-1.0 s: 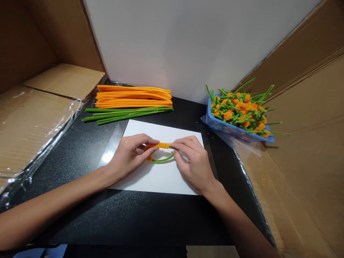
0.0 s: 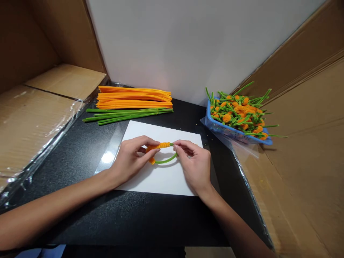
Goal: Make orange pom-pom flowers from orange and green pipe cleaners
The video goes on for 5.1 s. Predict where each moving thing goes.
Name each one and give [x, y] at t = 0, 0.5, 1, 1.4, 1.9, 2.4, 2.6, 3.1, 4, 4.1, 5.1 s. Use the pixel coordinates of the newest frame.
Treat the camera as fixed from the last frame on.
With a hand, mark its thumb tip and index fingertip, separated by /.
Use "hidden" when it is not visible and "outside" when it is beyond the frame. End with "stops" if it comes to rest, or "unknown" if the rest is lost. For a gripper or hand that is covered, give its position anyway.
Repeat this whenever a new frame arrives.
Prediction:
left hand: [158, 150]/[160, 146] [159, 153]/[161, 149] [158, 152]/[162, 150] [157, 154]/[162, 151] [157, 156]/[163, 152] [159, 153]/[159, 146] [158, 151]/[155, 148] [157, 151]/[155, 149] [161, 148]/[155, 140] [161, 148]/[156, 140] [160, 154]/[163, 150]
right hand: [176, 145]/[172, 145] [176, 148]/[170, 149] [177, 148]/[171, 149] [171, 149]/[168, 149] [169, 149]/[169, 151] [172, 148]/[171, 150] [173, 148]/[172, 151] [172, 150]/[171, 151] [175, 145]/[174, 148] [174, 145]/[174, 149] [170, 149]/[170, 152]

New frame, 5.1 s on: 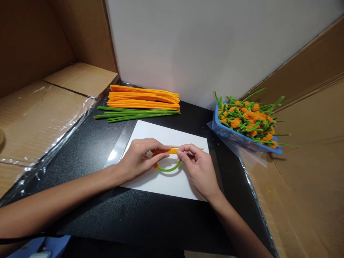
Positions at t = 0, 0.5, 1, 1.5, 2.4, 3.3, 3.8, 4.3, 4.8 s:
orange and green pipe cleaner flower: [170, 156] [168, 153] [170, 152] [172, 152] [170, 152] [165, 144] [172, 142] [172, 152] [169, 156]
left hand: [168, 155]/[171, 151] [169, 150]/[168, 144] [167, 148]/[167, 143] [165, 151]/[166, 150] [166, 148]/[166, 149] [159, 135]/[155, 138] [163, 137]/[158, 138] [168, 154]/[168, 148] [166, 150]/[169, 149]
right hand: [178, 151]/[177, 154] [179, 148]/[179, 152] [180, 147]/[181, 151] [182, 148]/[181, 152] [180, 149]/[179, 152] [188, 148]/[178, 144] [179, 148]/[182, 141] [181, 149]/[177, 147] [180, 153]/[177, 150]

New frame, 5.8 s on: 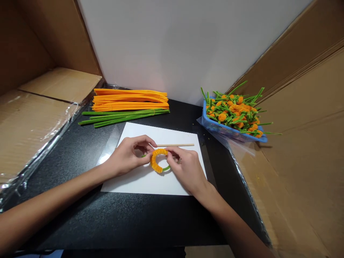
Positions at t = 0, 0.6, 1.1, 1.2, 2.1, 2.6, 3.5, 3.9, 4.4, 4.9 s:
orange and green pipe cleaner flower: [159, 159] [159, 161] [157, 160] [158, 160] [159, 156] [157, 151] [156, 153] [161, 148] [155, 157] [159, 152]
left hand: [155, 155]/[156, 148] [154, 155]/[151, 146] [154, 155]/[153, 150] [154, 155]/[153, 149] [157, 150]/[158, 150] [155, 147]/[153, 144] [149, 144]/[149, 135] [143, 138]/[143, 134] [159, 157]/[158, 153] [153, 151]/[152, 154]
right hand: [169, 154]/[161, 150] [167, 154]/[167, 148] [164, 156]/[163, 150] [165, 156]/[164, 152] [166, 149]/[164, 146] [167, 149]/[165, 147] [173, 150]/[168, 153] [176, 148]/[173, 153] [168, 152]/[165, 157] [172, 149]/[163, 150]

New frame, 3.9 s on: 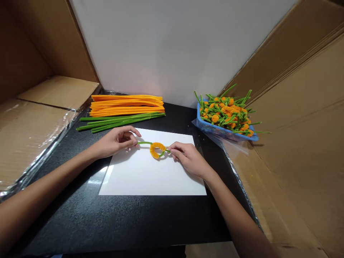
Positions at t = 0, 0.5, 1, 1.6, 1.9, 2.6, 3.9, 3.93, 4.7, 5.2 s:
orange and green pipe cleaner flower: [157, 150] [151, 159] [155, 154] [160, 145] [159, 143] [161, 158] [160, 156] [159, 156] [166, 146] [160, 147]
thin wooden stick: [169, 147] [169, 147] hidden hidden hidden [166, 134] [162, 124] stops
left hand: [139, 141]/[140, 138] [155, 159]/[154, 155] [150, 153]/[149, 156] [143, 148]/[138, 151] [143, 146]/[140, 149] [156, 157]/[155, 160] [151, 163]/[153, 167] [151, 164]/[153, 168] [153, 156]/[154, 164] [142, 140]/[139, 147]
right hand: [172, 150]/[169, 155] [164, 154]/[161, 159] [167, 151]/[159, 152] [176, 140]/[172, 143] [174, 144]/[170, 145] [155, 161]/[157, 158] [158, 154]/[157, 152] [158, 154]/[157, 152] [166, 146]/[164, 143] [169, 146]/[166, 150]

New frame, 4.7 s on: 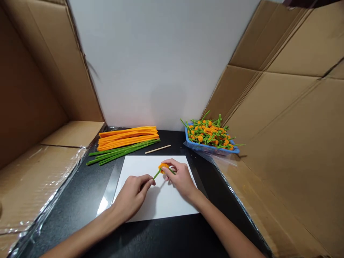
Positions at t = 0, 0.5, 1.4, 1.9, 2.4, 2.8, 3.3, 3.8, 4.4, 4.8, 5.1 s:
orange and green pipe cleaner flower: [163, 168] [158, 170] [159, 169] [151, 173] [149, 174] [149, 174] [149, 177] [150, 178] [152, 181] [153, 183] [153, 187]
left hand: [153, 179]/[155, 187] [143, 166]/[140, 173] [144, 167]/[139, 173] [152, 177]/[154, 167] [153, 176]/[153, 170] [153, 174]/[152, 172] [154, 176]/[156, 173] [152, 184]/[151, 175] [153, 184]/[156, 182] [158, 188]/[157, 185] [157, 191]/[155, 190]
right hand: [163, 168]/[161, 166] [166, 168]/[164, 172] [170, 167]/[169, 174] [161, 171]/[155, 173] [158, 176]/[153, 178] [155, 177]/[152, 182] [156, 179]/[151, 183] [157, 177]/[154, 183] [152, 188]/[154, 179] [157, 185]/[157, 185] [158, 187]/[159, 189]

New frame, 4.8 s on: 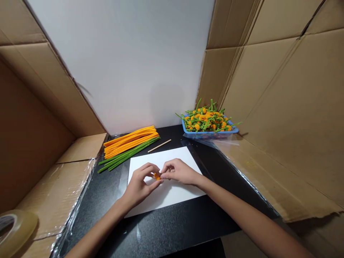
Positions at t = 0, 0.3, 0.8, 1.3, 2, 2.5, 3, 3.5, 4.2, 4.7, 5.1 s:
orange and green pipe cleaner flower: [157, 176] [157, 179] [156, 182] [157, 179] [155, 182] [153, 179] [152, 184] [150, 190] [148, 188] [155, 182] [153, 172]
left hand: [162, 179]/[161, 177] [161, 182]/[159, 181] [160, 184]/[157, 184] [164, 183]/[160, 181] [162, 184]/[157, 183] [150, 166]/[155, 177] [150, 167]/[156, 187] [149, 166]/[153, 197] [147, 165]/[149, 192] [161, 177]/[159, 181] [157, 168]/[157, 173]
right hand: [162, 177]/[162, 177] [163, 178]/[164, 180] [161, 180]/[161, 184] [163, 180]/[162, 181] [163, 182]/[160, 186] [158, 178]/[157, 183] [158, 181]/[156, 186] [158, 188]/[157, 194] [158, 185]/[156, 189] [170, 155]/[171, 156] [168, 157]/[166, 155]

